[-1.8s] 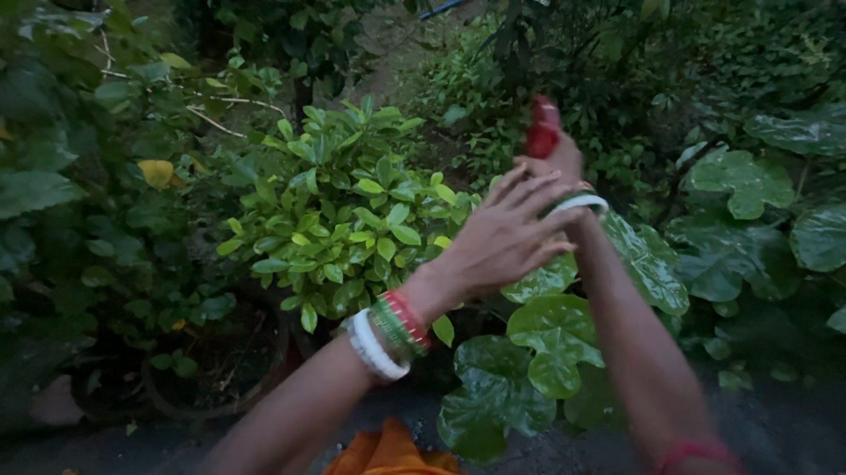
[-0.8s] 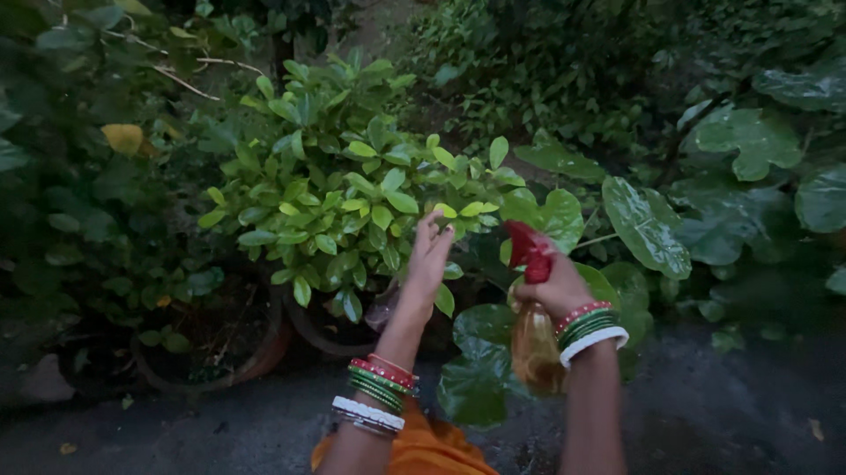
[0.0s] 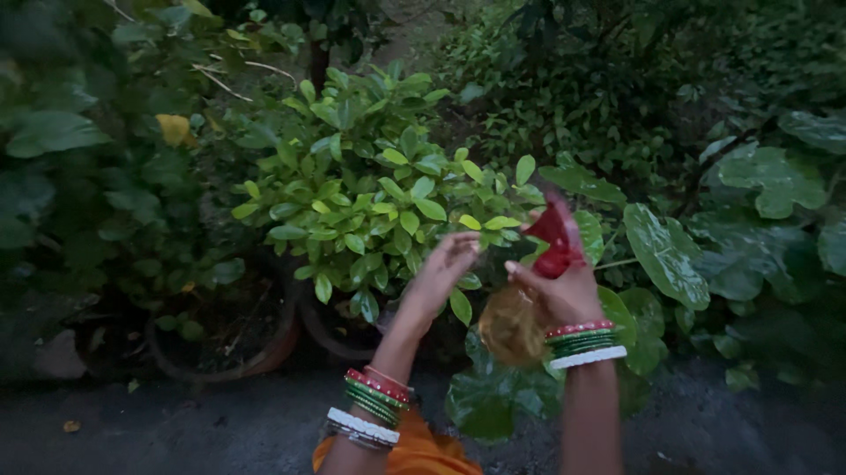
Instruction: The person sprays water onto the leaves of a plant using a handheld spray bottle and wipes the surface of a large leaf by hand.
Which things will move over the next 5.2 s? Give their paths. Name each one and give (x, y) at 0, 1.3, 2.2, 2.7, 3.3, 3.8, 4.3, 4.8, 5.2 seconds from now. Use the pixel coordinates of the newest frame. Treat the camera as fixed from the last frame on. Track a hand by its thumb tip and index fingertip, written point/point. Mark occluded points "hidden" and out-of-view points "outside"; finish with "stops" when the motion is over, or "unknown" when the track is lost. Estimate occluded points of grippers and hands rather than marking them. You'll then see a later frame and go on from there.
amber spray bottle with red trigger head: (527, 297) (416, 259) (389, 329) (393, 328) (396, 334) (386, 332) (376, 330) (363, 330) (344, 324)
left hand: (476, 249)/(480, 231) (417, 225)/(415, 202) (422, 291)/(424, 271) (432, 283)/(424, 275) (436, 295)/(433, 275) (427, 298)/(416, 257) (406, 288)/(399, 272) (387, 282)/(385, 273) (368, 280)/(366, 266)
right hand: (508, 274)/(547, 204) (476, 242)/(453, 238) (501, 243)/(480, 233) (508, 244)/(485, 235) (510, 247)/(487, 239) (506, 244)/(482, 237) (500, 247)/(478, 241) (492, 238)/(472, 230) (479, 233)/(458, 226)

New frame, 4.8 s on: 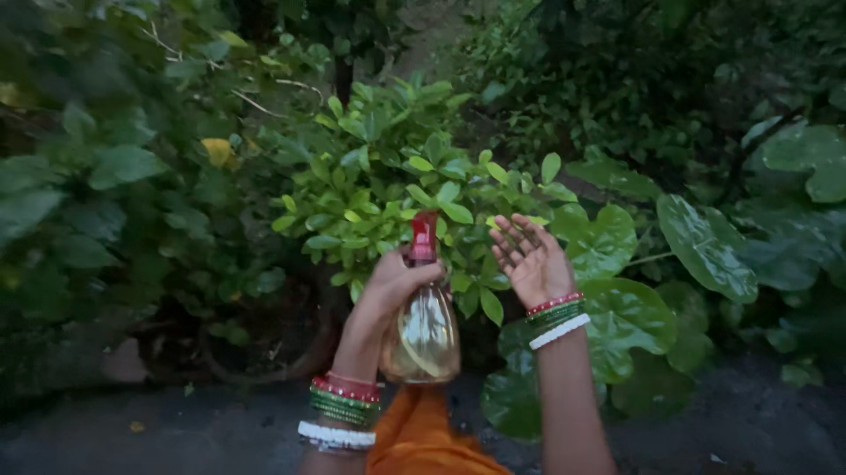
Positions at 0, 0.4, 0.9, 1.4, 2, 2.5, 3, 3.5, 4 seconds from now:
amber spray bottle with red trigger head: (422, 314) (403, 309) (381, 302) (370, 309) (387, 334) (424, 355) (473, 372) (451, 387) (355, 352)
left hand: (442, 268)/(438, 261) (424, 266)/(420, 254) (399, 261)/(393, 243) (390, 267)/(387, 240) (415, 299)/(414, 265) (454, 323)/(448, 279) (505, 320)/(479, 265) (461, 379)/(430, 264) (332, 382)/(346, 323)
right hand: (538, 223)/(516, 217) (524, 219)/(503, 213) (513, 228)/(494, 222) (504, 238)/(483, 230) (524, 275)/(503, 265) (526, 314)/(503, 299) (491, 334)/(480, 310) (463, 332)/(457, 308) (326, 305)/(344, 257)

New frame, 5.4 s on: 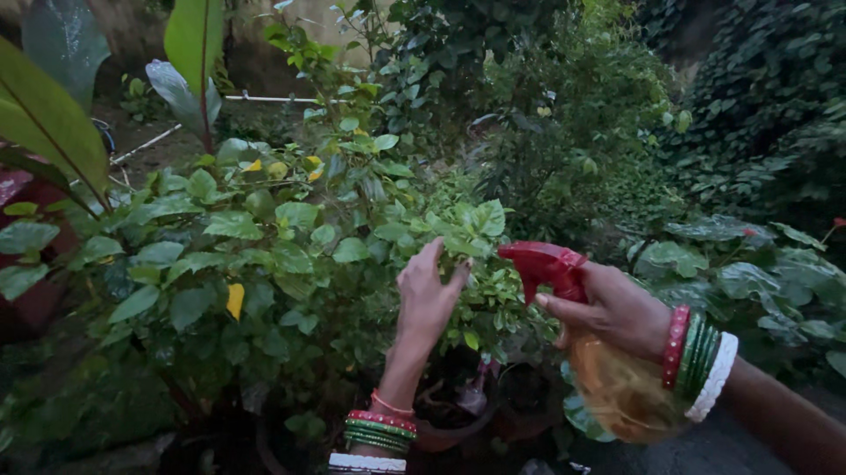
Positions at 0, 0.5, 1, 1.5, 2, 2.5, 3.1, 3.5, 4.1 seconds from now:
amber spray bottle with red trigger head: (605, 354) (609, 360) (615, 372) (622, 386) (640, 385) (636, 375) (631, 377) (630, 379) (629, 390)
left hand: (469, 266)/(449, 243) (466, 267)/(450, 238) (472, 272)/(466, 257) (482, 281)/(482, 268) (488, 283)/(484, 265) (478, 288)/(481, 268) (474, 286)/(475, 272) (470, 287)/(475, 273) (467, 290)/(471, 274)
right hand: (539, 300)/(530, 274) (535, 311)/(519, 281) (543, 317)/(539, 291) (554, 328)/(555, 300) (567, 325)/(579, 308) (565, 320)/(571, 298) (563, 322)/(570, 298) (569, 324)/(575, 298) (566, 333)/(580, 318)

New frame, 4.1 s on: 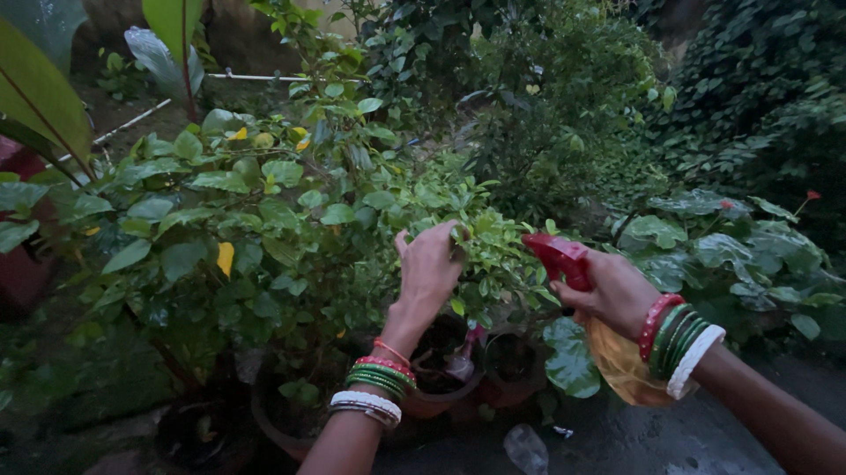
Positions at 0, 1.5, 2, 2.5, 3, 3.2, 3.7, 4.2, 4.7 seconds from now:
amber spray bottle with red trigger head: (611, 336) (599, 345) (590, 341) (575, 325) (562, 314) (568, 309) (573, 308) (560, 330) (559, 334)
left hand: (459, 252)/(462, 236) (460, 254)/(461, 235) (458, 241)/(451, 224) (441, 237)/(438, 224) (431, 240)/(430, 227) (430, 238)/(430, 227) (430, 239)/(431, 230) (423, 232)/(422, 219) (415, 230)/(414, 218)
right hand: (553, 287)/(567, 273) (544, 303)/(551, 293) (531, 300)/(540, 285) (515, 288)/(515, 257) (508, 279)/(510, 246) (515, 268)/(516, 229) (522, 267)/(523, 230) (503, 295)/(502, 259) (501, 295)/(504, 248)

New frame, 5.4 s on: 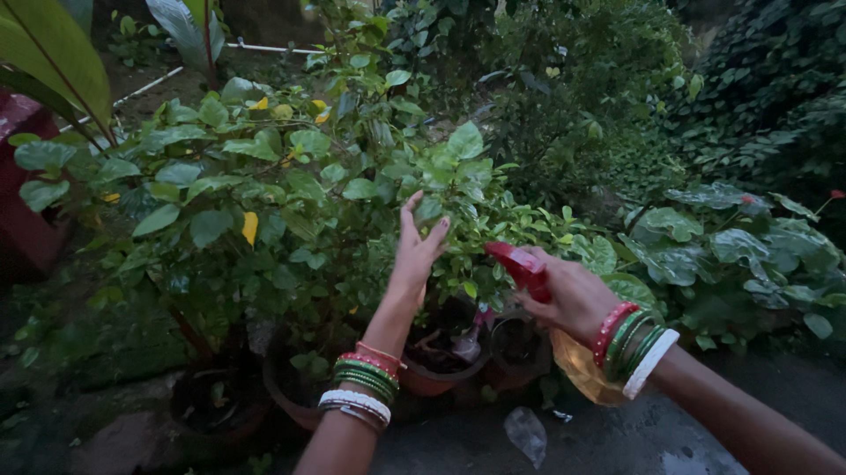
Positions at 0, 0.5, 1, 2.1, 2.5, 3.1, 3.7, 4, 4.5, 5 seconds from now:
amber spray bottle with red trigger head: (572, 339) (566, 336) (562, 329) (555, 319) (568, 314) (557, 310) (492, 262) (449, 237) (436, 272) (436, 285)
left hand: (445, 220)/(420, 194) (444, 241)/(404, 195) (447, 245)/(396, 203) (451, 257)/(421, 215) (452, 259)/(431, 217) (454, 257)/(434, 218) (446, 254)/(463, 269) (398, 246)/(429, 273) (383, 269)/(407, 293) (377, 210)/(378, 202)
right hand: (513, 299)/(515, 251) (512, 291)/(511, 240) (509, 287)/(510, 237) (501, 280)/(506, 244) (517, 266)/(524, 241) (507, 264)/(516, 218) (460, 204)/(502, 137) (432, 179)/(475, 126) (423, 230)/(436, 211) (411, 244)/(416, 219)

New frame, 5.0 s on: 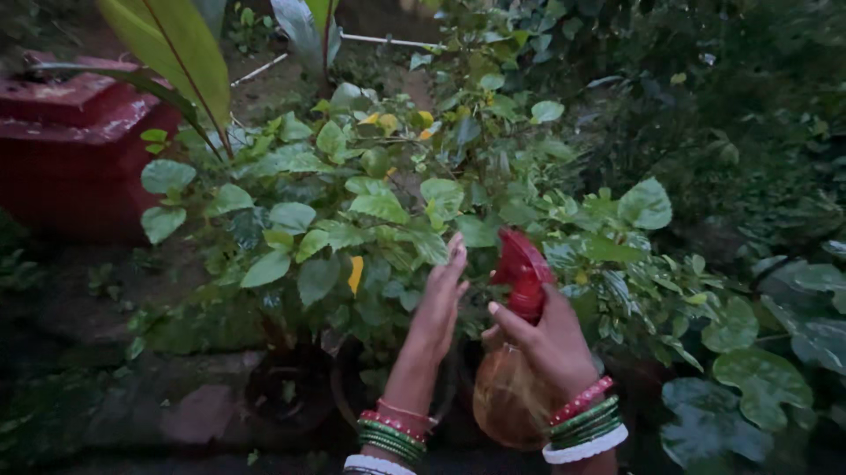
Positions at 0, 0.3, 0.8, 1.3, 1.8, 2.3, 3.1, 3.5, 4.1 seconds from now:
amber spray bottle with red trigger head: (517, 363) (521, 360) (528, 357) (514, 372) (506, 377) (508, 377) (500, 377) (507, 380) (512, 383)
left hand: (457, 253)/(457, 238) (457, 255)/(460, 244) (455, 252)/(461, 242) (450, 252)/(458, 238) (448, 251)/(454, 235) (446, 251)/(455, 238) (430, 259)/(445, 247) (433, 258)/(448, 245) (451, 250)/(460, 240)
right hand: (493, 308)/(501, 274) (501, 306)/(520, 258) (511, 313)/(524, 271) (498, 326)/(505, 313) (491, 330)/(506, 278) (495, 332)/(508, 278) (487, 336)/(502, 274) (493, 336)/(505, 286) (497, 338)/(509, 301)

